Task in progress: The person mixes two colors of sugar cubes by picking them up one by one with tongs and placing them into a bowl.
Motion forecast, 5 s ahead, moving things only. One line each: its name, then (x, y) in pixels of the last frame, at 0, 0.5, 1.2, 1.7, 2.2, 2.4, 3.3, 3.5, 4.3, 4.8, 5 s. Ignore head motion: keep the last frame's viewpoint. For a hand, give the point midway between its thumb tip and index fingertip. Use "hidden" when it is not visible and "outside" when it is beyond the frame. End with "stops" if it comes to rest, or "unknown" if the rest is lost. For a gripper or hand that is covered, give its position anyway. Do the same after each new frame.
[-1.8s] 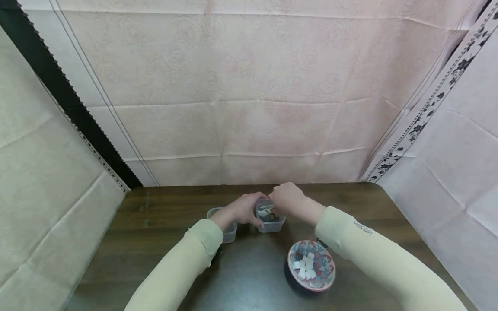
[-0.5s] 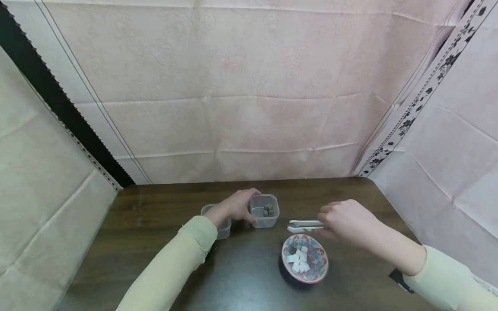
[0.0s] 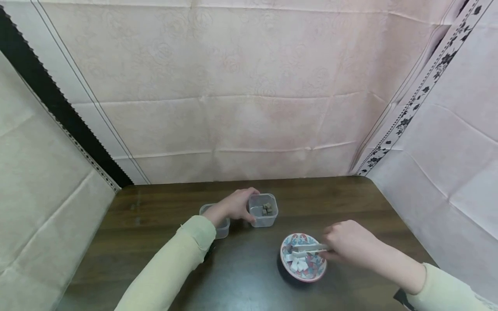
white tongs: (310, 249) (309, 245) (285, 202) (268, 204) (264, 207) (265, 207) (261, 206) (264, 205) (275, 205) (294, 212) (303, 220)
brown sugar cube: hidden hidden hidden hidden hidden hidden hidden hidden (265, 208) (280, 214) (288, 222)
right hand: (325, 254) (321, 249) (296, 206) (277, 206) (272, 208) (272, 208) (270, 205) (273, 205) (288, 205) (308, 212) (317, 220)

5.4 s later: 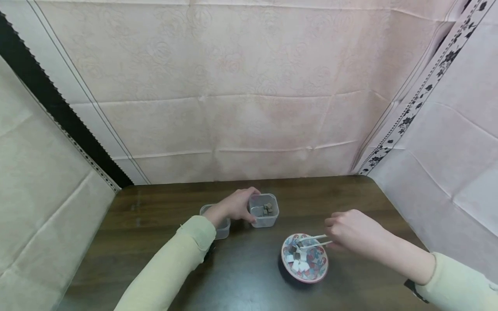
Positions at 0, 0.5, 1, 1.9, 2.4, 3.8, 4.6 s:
white tongs: (314, 241) (313, 235) (287, 204) (265, 207) (263, 208) (291, 212) (313, 246)
brown sugar cube: hidden hidden hidden hidden hidden (277, 214) (298, 249)
right hand: (330, 242) (326, 237) (300, 206) (272, 206) (270, 207) (304, 215) (328, 251)

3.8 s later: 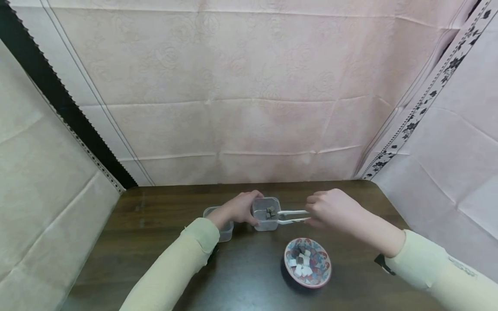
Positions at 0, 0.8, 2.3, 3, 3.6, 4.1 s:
white tongs: (295, 216) (317, 251) (278, 205) (269, 210) stops
brown sugar cube: (280, 218) (302, 253) (297, 253) stops
right hand: (308, 219) (332, 255) (288, 208) (279, 207) stops

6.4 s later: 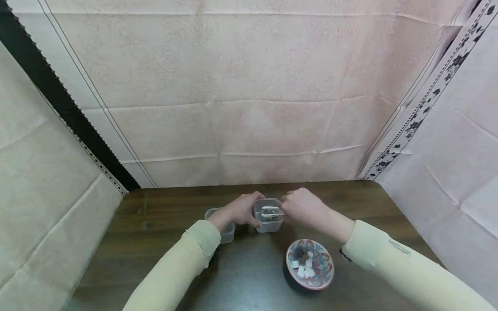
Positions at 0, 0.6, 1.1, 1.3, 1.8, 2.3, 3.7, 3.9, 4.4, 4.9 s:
white tongs: (272, 212) (287, 214) (312, 242) (317, 253) (312, 243) (287, 211) (269, 210) (271, 210) (274, 209) (288, 213)
brown sugar cube: (265, 212) (275, 214) (298, 241) (302, 252) hidden hidden hidden hidden hidden hidden
right hand: (283, 211) (301, 216) (325, 247) (329, 257) (324, 249) (296, 217) (274, 208) (276, 209) (282, 211) (298, 217)

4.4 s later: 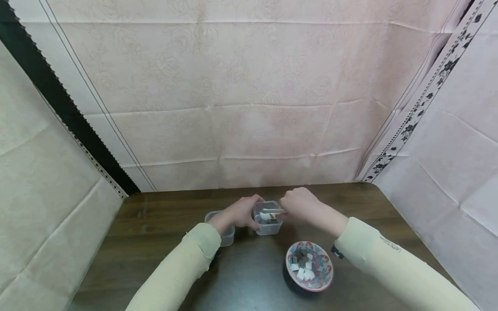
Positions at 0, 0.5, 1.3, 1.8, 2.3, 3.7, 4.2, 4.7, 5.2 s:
white tongs: (273, 212) (287, 215) (324, 256) (325, 257) (325, 254) (280, 208) (273, 212) stops
brown sugar cube: hidden (272, 215) (306, 258) (308, 259) hidden hidden hidden hidden hidden
right hand: (281, 214) (297, 219) (334, 262) (336, 263) (335, 260) (287, 210) (279, 212) stops

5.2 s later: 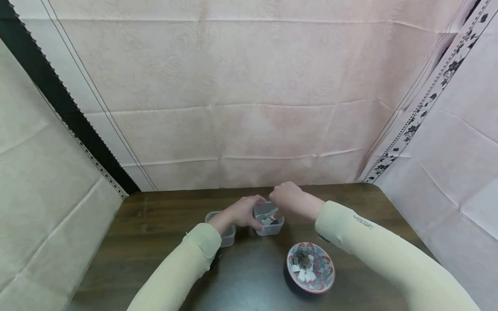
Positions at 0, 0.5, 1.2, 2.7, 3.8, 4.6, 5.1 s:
white tongs: (271, 213) (271, 213) (284, 209) (325, 259) (292, 213) (275, 210) (271, 211)
brown sugar cube: hidden hidden (272, 212) (307, 262) (305, 277) stops
right hand: (277, 211) (277, 211) (294, 212) (336, 263) (303, 218) (281, 210) (278, 209)

